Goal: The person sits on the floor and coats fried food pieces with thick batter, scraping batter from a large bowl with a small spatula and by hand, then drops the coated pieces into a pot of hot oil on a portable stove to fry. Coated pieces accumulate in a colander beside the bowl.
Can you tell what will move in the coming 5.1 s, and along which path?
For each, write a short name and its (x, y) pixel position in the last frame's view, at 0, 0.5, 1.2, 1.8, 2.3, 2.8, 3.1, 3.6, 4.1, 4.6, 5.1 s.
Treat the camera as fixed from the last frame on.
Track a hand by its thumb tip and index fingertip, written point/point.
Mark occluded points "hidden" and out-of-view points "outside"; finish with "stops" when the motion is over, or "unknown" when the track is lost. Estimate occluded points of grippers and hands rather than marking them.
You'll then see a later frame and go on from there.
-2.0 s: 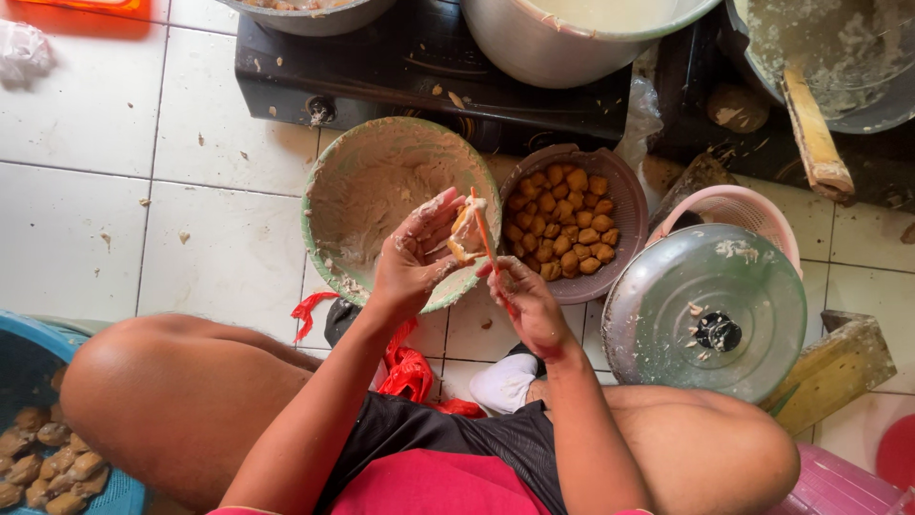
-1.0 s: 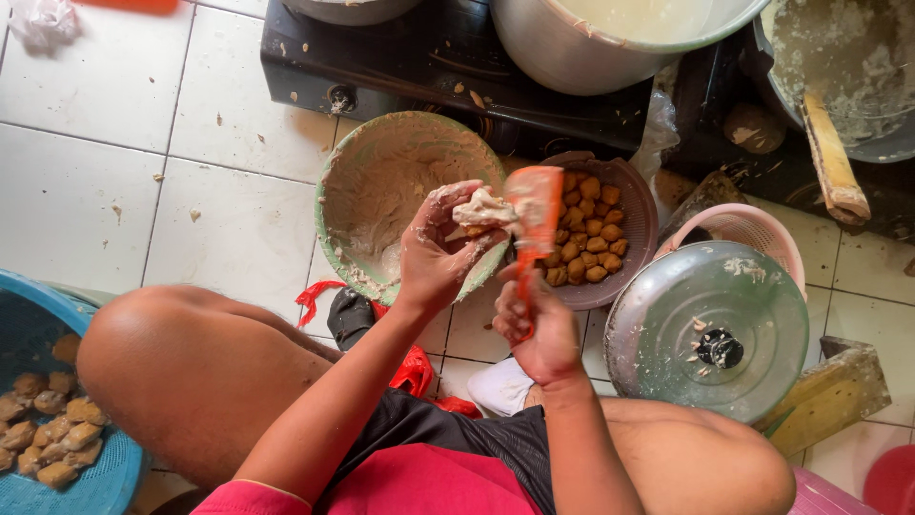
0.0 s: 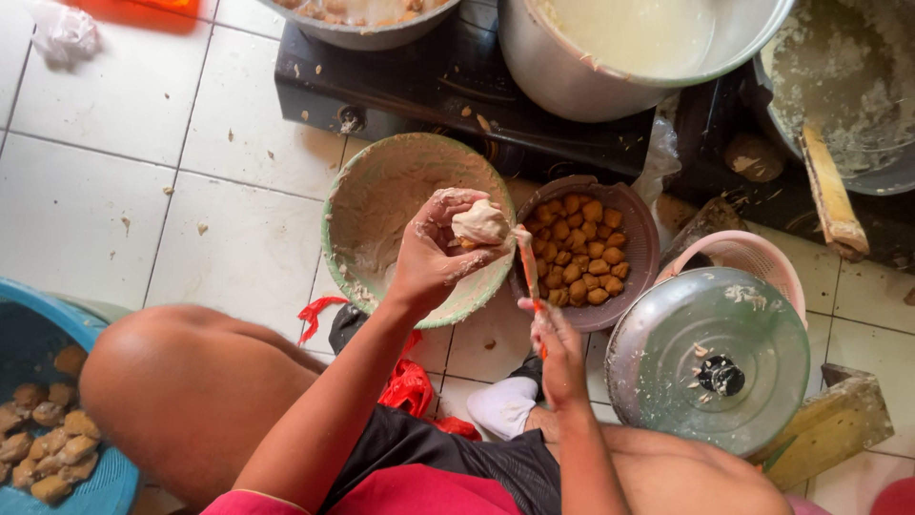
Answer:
orange spatula: (529, 269) (610, 266) (604, 246) (599, 234) (477, 231) (433, 238) (414, 228) (396, 213) (491, 237) (490, 261) (512, 267)
fried tofu piece: (479, 227) (580, 44) hidden hidden hidden hidden hidden hidden hidden hidden hidden
fried tofu piece: hidden hidden hidden (558, 252) (418, 276) (330, 304) (334, 307) (321, 307) (453, 272) (469, 253) (477, 258)
left hand: (497, 252)/(483, 199) (574, 64)/(589, 27) (457, 250)/(464, 239) (453, 304)/(457, 292) (423, 264)/(426, 257) (335, 284)/(328, 294) (334, 287)/(333, 298) (318, 295)/(313, 301) (453, 267)/(459, 266) (465, 258)/(470, 238) (472, 279)/(480, 234)
right hand: (539, 315)/(523, 300) (601, 309)/(578, 293) (564, 254)/(572, 252) (558, 245)/(571, 242) (467, 272)/(470, 260) (441, 254)/(442, 254) (414, 234)/(413, 237) (408, 235)/(403, 239) (472, 274)/(487, 264) (503, 293)/(497, 287) (523, 296)/(514, 292)

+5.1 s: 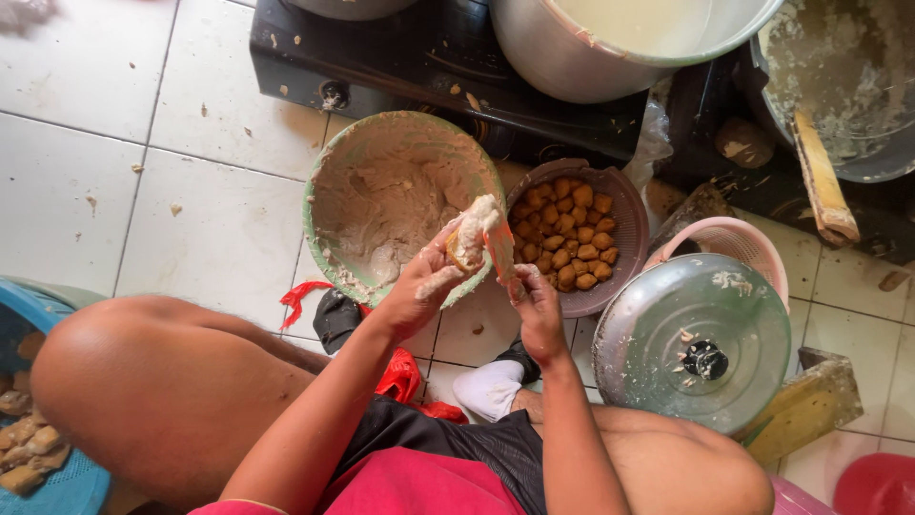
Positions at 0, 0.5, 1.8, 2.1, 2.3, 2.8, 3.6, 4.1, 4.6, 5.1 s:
orange spatula: (502, 252) (511, 270) (452, 264) (444, 272) (444, 272) (444, 272) (437, 273) (433, 260) (392, 291) (421, 261)
fried tofu piece: hidden hidden hidden hidden hidden (547, 247) (295, 280) (324, 281) (323, 286) (347, 241)
right hand: (512, 282)/(503, 277) (525, 290)/(520, 288) (449, 296)/(454, 294) (468, 281)/(472, 277) (555, 272)/(573, 260) (546, 256)/(574, 243) (446, 292)/(450, 282) (458, 260)/(460, 259) (414, 298)/(414, 298) (433, 280)/(424, 281)

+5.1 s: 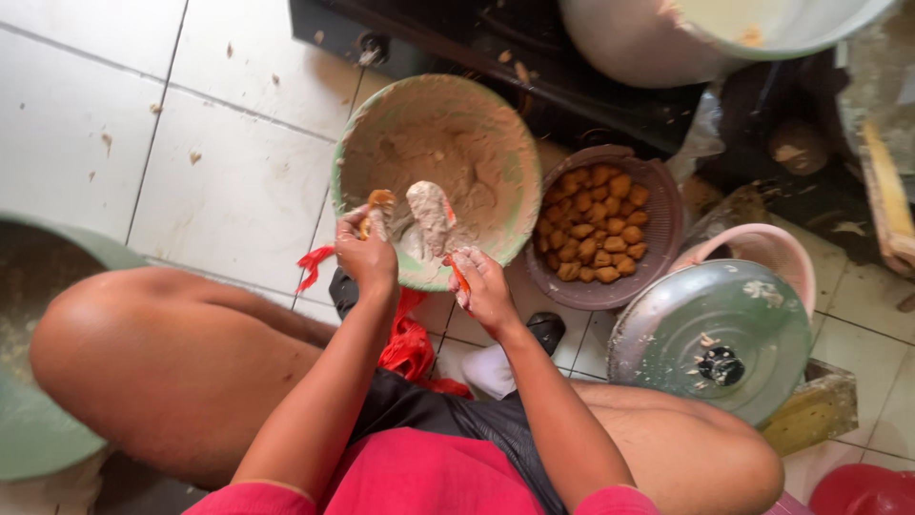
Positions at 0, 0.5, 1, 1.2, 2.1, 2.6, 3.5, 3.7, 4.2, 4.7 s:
orange spatula: (448, 237) (508, 232) (529, 233) (500, 228) (425, 269) (467, 222) (482, 229) (508, 235) (503, 241) (514, 250)
fried tofu piece: (375, 210) (491, 237) (480, 206) (468, 221) (393, 190) (392, 202) (456, 220) (460, 216) (472, 216) (450, 211)
left hand: (374, 202)/(365, 202) (496, 251)/(492, 212) (458, 227)/(458, 184) (460, 232)/(469, 186) (382, 199)/(387, 167) (379, 204)/(384, 176) (439, 216)/(457, 192) (440, 224)/(456, 194) (471, 240)/(466, 201) (468, 228)/(456, 196)
right hand: (459, 259)/(448, 259) (510, 273)/(498, 265) (536, 263)/(537, 257) (508, 265)/(506, 256) (443, 275)/(439, 273) (469, 238)/(457, 226) (499, 257)/(499, 244) (520, 263)/(520, 252) (515, 274)/(497, 269) (525, 276)/(517, 267)

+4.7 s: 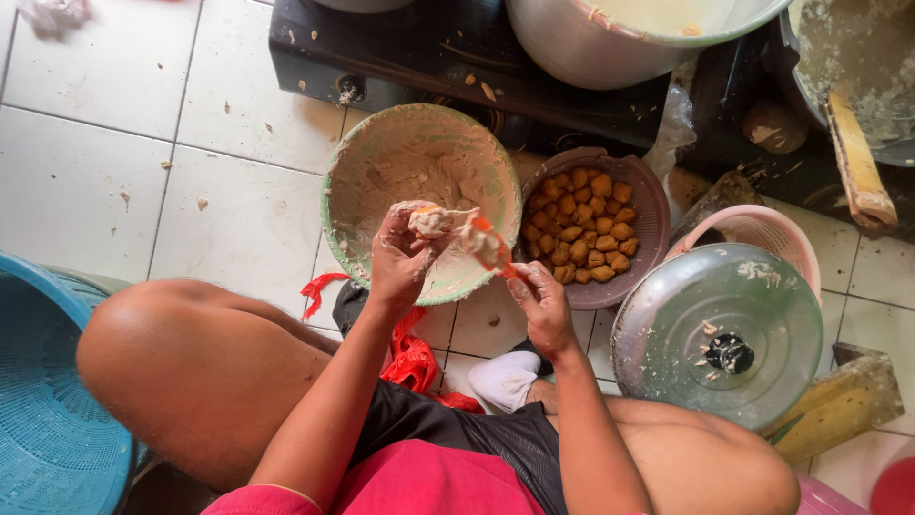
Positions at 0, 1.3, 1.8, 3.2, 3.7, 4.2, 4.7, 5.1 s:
orange spatula: (493, 253) (462, 276) (462, 276) (462, 276) (462, 276) (446, 260) (466, 245) (440, 215)
fried tofu piece: hidden hidden hidden (596, 198) (474, 247) (401, 249) (331, 260) (330, 262)
right hand: (509, 278)/(501, 271) (560, 256)/(560, 247) (556, 226)/(578, 209) (587, 192)/(608, 183) (478, 240)/(474, 243) (448, 269)/(458, 263) (482, 260)/(487, 252) (448, 221)/(446, 224)

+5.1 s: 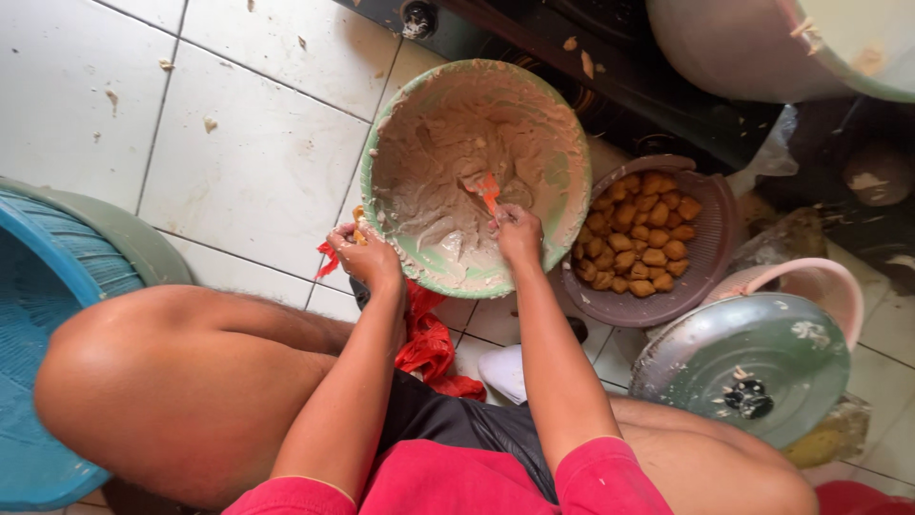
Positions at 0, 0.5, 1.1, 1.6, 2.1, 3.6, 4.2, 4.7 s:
orange spatula: (489, 195) (472, 183) (536, 224) (583, 244) (571, 246) (504, 255) stops
fried tofu piece: (357, 226) (354, 226) (492, 210) (523, 236) (543, 235) hidden hidden hidden
fried tofu piece: hidden hidden hidden hidden hidden hidden (621, 231) (477, 234)
left hand: (356, 213)/(344, 216) (351, 215)/(339, 220) (499, 218)/(488, 196) (520, 263)/(529, 197) (546, 267)/(545, 204) (838, 62)/(843, 17) (613, 233)/(601, 209) (487, 229)/(478, 225)
right hand: (493, 200)/(489, 200) (489, 201)/(487, 196) (550, 263)/(548, 251) (596, 279)/(592, 263) (578, 288)/(562, 273) (642, 218)/(652, 215) (614, 247)/(637, 230) (523, 244)/(526, 235)

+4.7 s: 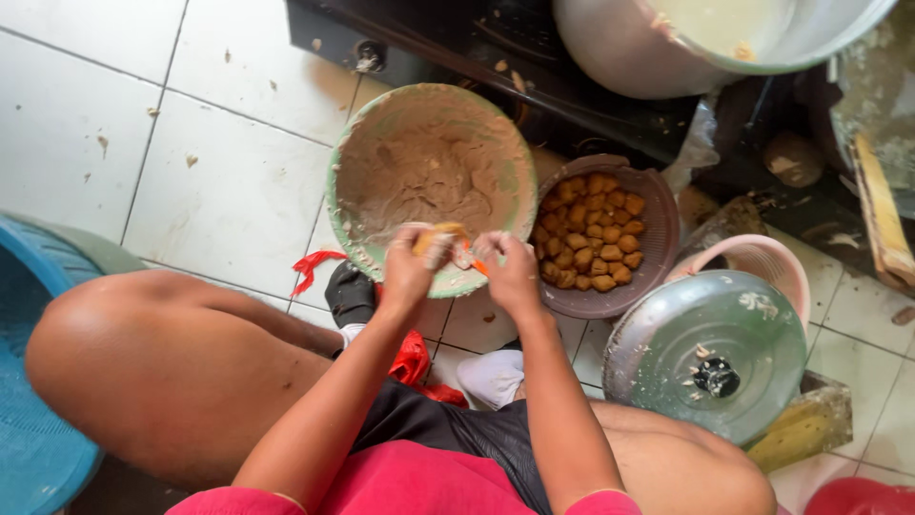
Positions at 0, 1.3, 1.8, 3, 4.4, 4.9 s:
orange spatula: (467, 256) (455, 174) (512, 204) (533, 267) (476, 256) (476, 256)
fried tofu piece: (437, 236) (340, 260) (438, 181) (509, 241) hidden hidden
left hand: (446, 230)/(438, 229) (340, 248)/(333, 251) (437, 179)/(437, 175) (519, 260)/(515, 212) unknown
right hand: (484, 246)/(486, 238) (460, 188)/(458, 184) (527, 234)/(520, 231) (547, 315)/(525, 303) (598, 234)/(602, 229) (591, 206)/(598, 195)

